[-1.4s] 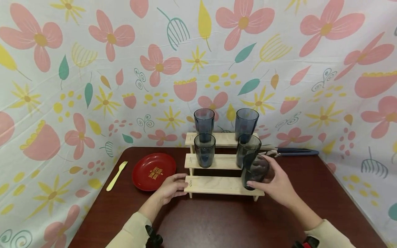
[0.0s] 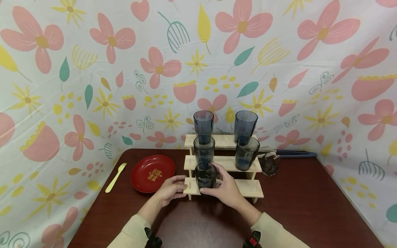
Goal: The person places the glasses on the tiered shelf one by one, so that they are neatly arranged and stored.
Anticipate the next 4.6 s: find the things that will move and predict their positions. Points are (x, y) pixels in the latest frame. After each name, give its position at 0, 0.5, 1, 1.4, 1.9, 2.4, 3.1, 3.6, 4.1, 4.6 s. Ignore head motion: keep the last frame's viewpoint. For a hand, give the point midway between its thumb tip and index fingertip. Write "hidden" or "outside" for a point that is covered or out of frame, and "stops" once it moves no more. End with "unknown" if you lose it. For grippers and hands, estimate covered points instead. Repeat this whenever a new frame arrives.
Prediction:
short gray-brown tinted glass: (270, 164) (270, 164) (270, 164) (270, 164) (270, 164) (270, 164) (270, 164) (271, 165) (272, 166) (277, 169)
right hand: (211, 176) (213, 175) (223, 181) (242, 184) (278, 172) (286, 162) (278, 160) (279, 161) (280, 161) (286, 165)

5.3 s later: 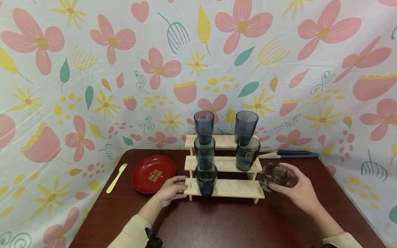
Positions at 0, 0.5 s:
short gray-brown tinted glass: (273, 177) (256, 183)
right hand: (282, 174) (264, 178)

